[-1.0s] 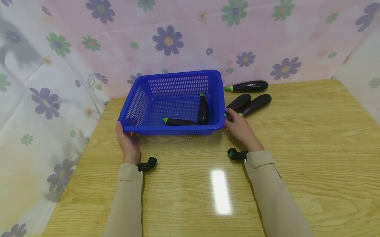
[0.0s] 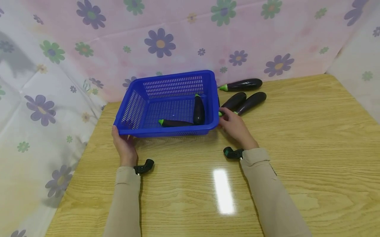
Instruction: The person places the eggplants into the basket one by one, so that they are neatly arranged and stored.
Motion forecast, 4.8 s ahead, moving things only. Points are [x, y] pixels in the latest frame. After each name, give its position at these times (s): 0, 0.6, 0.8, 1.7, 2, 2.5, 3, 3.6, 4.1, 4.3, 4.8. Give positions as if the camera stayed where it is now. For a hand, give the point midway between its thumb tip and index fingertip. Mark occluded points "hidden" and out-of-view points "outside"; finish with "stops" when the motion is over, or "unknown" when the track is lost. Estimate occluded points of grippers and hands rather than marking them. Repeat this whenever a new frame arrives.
right hand: [220, 113] [219, 113] [219, 113] [221, 110] [221, 109] [222, 106] stops

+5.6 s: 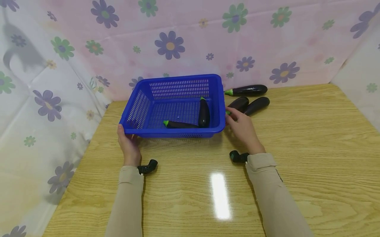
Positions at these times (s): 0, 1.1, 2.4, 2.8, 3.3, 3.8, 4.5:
dark purple eggplant with green stem: [238, 104] [238, 103] [238, 103] [239, 102] [238, 99] [238, 96] [228, 94]
right hand: [228, 111] [229, 109] [230, 107] [230, 106] [232, 103] [234, 101] [226, 100]

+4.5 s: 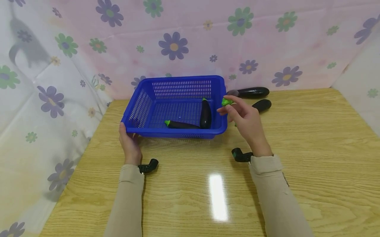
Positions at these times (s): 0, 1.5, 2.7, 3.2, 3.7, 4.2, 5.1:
dark purple eggplant with green stem: [231, 96] [227, 100] [234, 104] [235, 104] stops
right hand: [229, 101] [217, 110] [219, 109] [220, 107] [220, 108] stops

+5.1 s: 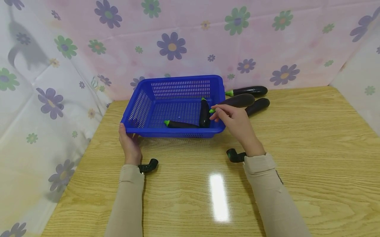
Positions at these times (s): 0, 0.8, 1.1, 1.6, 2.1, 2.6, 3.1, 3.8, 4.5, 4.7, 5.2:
dark purple eggplant with green stem: [236, 102] [244, 106] [251, 121] [248, 139] [248, 139] [238, 160] [238, 156] [241, 124] [238, 107] [226, 106] [207, 112]
right hand: [217, 109] [222, 106] [223, 104] [231, 103] [228, 126] [225, 141] [229, 134] [253, 96] [263, 84] [252, 87] [231, 97]

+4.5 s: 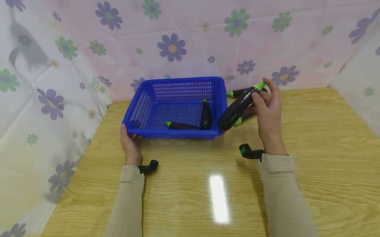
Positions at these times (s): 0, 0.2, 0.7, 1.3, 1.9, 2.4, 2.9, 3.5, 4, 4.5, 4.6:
dark purple eggplant with green stem: [238, 108] [227, 108] [208, 113] [200, 117] [194, 121] [194, 122] [177, 127] stops
right hand: [263, 86] [252, 88] [231, 99] [219, 107] [214, 115] [214, 115] [215, 114] [216, 113] stops

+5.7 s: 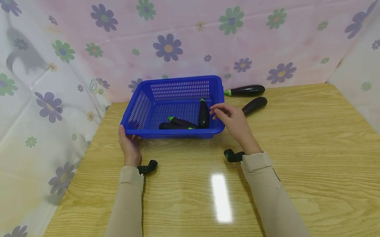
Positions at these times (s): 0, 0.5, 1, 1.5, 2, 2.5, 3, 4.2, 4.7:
dark purple eggplant with green stem: [252, 107] [252, 107] [252, 107] [252, 107] [250, 109] [254, 109] [251, 107] [246, 97] [242, 94]
right hand: [217, 109] [226, 104] [247, 100] [241, 110] [244, 117] [251, 118] [251, 119] [255, 96] [260, 90]

